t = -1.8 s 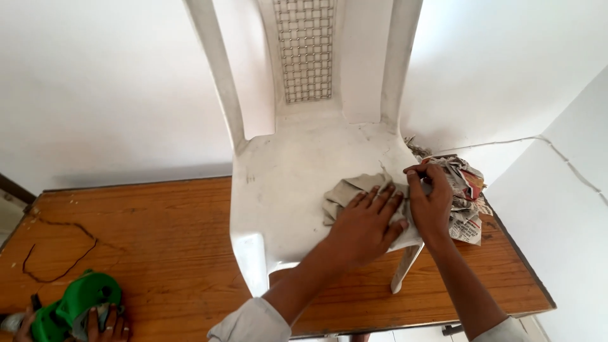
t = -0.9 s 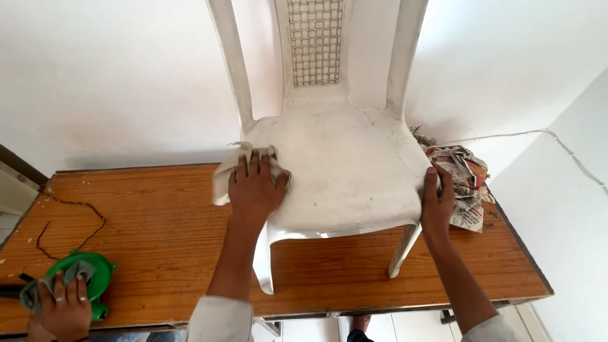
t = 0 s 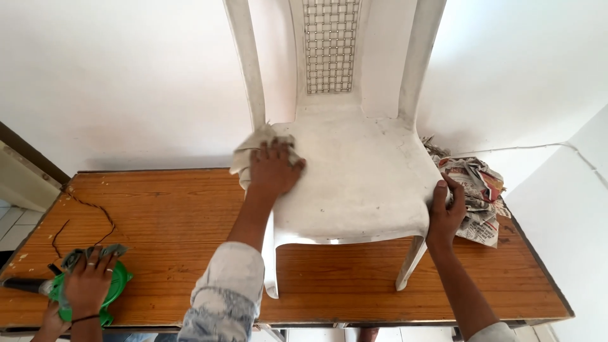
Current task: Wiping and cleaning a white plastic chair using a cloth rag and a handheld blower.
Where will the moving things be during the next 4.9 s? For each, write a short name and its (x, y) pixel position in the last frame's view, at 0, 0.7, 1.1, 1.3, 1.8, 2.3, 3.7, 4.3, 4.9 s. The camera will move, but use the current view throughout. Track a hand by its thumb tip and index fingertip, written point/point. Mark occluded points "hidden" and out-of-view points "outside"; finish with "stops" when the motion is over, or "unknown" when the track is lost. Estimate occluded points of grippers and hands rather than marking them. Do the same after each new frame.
beige cloth rag: (260, 155) (346, 155) (256, 145) (293, 144) (376, 137) (302, 122) (263, 191) (370, 207) (275, 210)
left hand: (304, 161)/(286, 142) (384, 158)/(368, 141) (290, 147)/(275, 130) (332, 153)/(319, 138) (417, 148)/(404, 125) (339, 132)/(322, 112) (300, 194)/(287, 182) (413, 226)/(399, 197) (305, 218)/(288, 198)

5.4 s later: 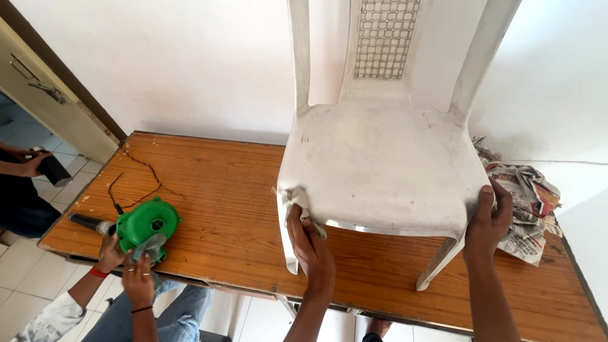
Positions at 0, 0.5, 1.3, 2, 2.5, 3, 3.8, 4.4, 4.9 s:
beige cloth rag: (302, 208) (399, 192) (345, 167) (399, 182) (379, 176) (419, 188) (427, 176) (444, 167) (438, 170)
left hand: (304, 219)/(297, 202) (440, 215)/(437, 190) (386, 181)/(376, 164) (333, 144)/(313, 129) (338, 148)/(320, 139) (336, 149)/(324, 146) (345, 156)/(335, 153) stops
right hand: (489, 186)/(487, 180) (491, 189)/(489, 182) (489, 193)/(490, 184) (470, 183)/(485, 164) (384, 197)/(376, 175) (416, 211)/(419, 182) (436, 189)/(426, 178) (435, 164)/(450, 160) (430, 175)/(431, 160)

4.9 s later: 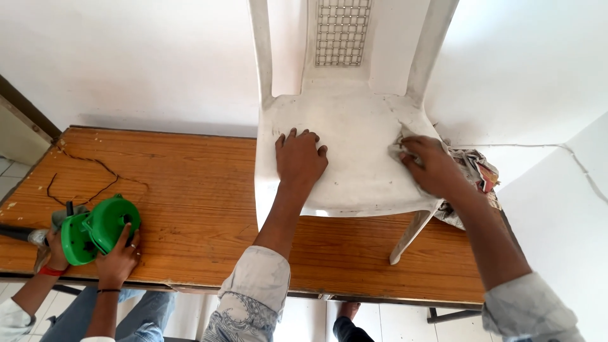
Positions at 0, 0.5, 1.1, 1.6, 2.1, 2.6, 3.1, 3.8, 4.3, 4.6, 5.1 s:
beige cloth rag: (409, 152) (402, 147) (399, 127) (359, 111) (303, 102) (293, 101) (293, 120) (378, 174) (431, 155) (446, 180) (434, 189)
left hand: (321, 149)/(315, 143) (321, 149)/(316, 143) (319, 152)/(314, 145) (321, 152)/(316, 144) (320, 138)/(318, 133) (320, 128)/(315, 130) (303, 109)/(310, 124) (295, 107)/(307, 138) (299, 111)/(310, 141) (301, 111)/(311, 144) (304, 112)/(312, 145)
right hand: (402, 157)/(401, 143) (405, 147)/(397, 138) (381, 138)/(380, 122) (346, 116)/(350, 99) (301, 112)/(293, 98) (285, 114)/(276, 101) (295, 151)/(287, 127) (360, 179)/(365, 160) (429, 151)/(425, 146) (446, 183)/(450, 160) (443, 185)/(439, 174)

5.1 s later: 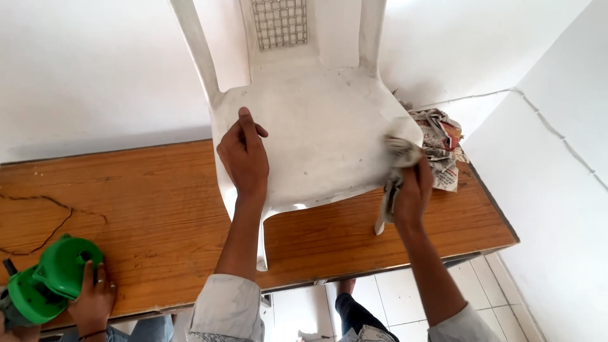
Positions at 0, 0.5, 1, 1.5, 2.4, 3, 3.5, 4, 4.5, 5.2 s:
beige cloth rag: (399, 166) (380, 146) (390, 218) (372, 227) (366, 172) (336, 161) (300, 174) (323, 135) (355, 109) (337, 88)
left hand: (245, 110)/(264, 144) (247, 111)/(264, 143) (253, 110)/(269, 144) (252, 113)/(268, 147) (249, 117)/(265, 147) (235, 121)/(255, 147) (234, 118)/(254, 148) (235, 118)/(256, 148) (238, 119)/(256, 151) (248, 119)/(264, 151)
right hand: (407, 161)/(402, 149) (373, 166)/(367, 165) (401, 203)/(404, 193) (386, 217)/(393, 211) (326, 195)/(310, 173) (311, 151)/(303, 127) (311, 164)/(290, 149) (299, 145)/(302, 128) (340, 119)/(342, 93) (322, 96)/(334, 69)

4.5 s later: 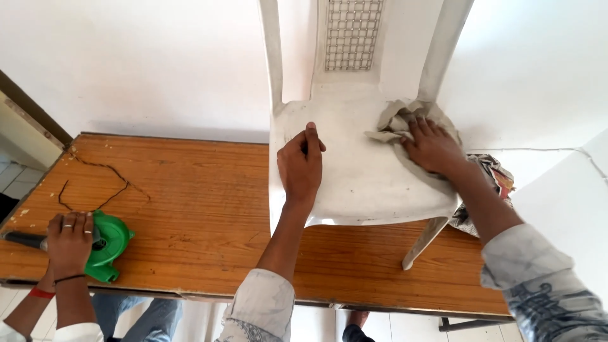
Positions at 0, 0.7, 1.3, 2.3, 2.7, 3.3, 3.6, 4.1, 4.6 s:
beige cloth rag: (416, 133) (397, 111) (396, 112) (420, 90) outside outside outside outside (282, 105)
left hand: (312, 122)/(320, 155) (322, 124)/(328, 156) (322, 124)/(328, 157) (332, 128)/(336, 151) (335, 138)/(334, 153) (333, 147)/(325, 148) (356, 165)/(331, 145) (361, 157)/(335, 138) (363, 163)/(339, 143)
right hand: (399, 140)/(405, 115) (382, 116)/(398, 93) (388, 116)/(385, 99) (451, 106)/(424, 91) outside outside outside outside (294, 119)/(277, 110)

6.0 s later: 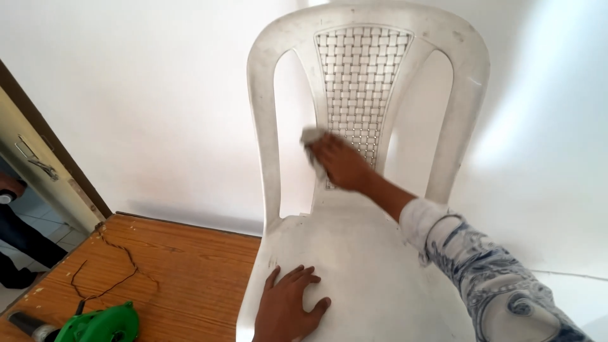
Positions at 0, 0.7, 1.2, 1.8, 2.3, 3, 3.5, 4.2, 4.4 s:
beige cloth rag: (317, 150) (353, 73) (323, 209) (277, 252) outside (397, 336) (380, 340) (395, 281) (400, 247)
left hand: (325, 303)/(317, 281) (317, 295)/(311, 277) (313, 283)/(308, 272) (291, 275)/(280, 263) (286, 279)/(283, 277) (290, 278)/(285, 279) (300, 287)/(294, 294) (305, 290)/(296, 298) (307, 293)/(298, 302)
right hand: (324, 166)/(310, 143) (359, 97)/(354, 60) (324, 232)/(317, 207) (276, 287)/(271, 265) outside (406, 333)/(414, 310) (368, 338)/(392, 295) (392, 289)/(404, 263) (386, 251)/(402, 228)

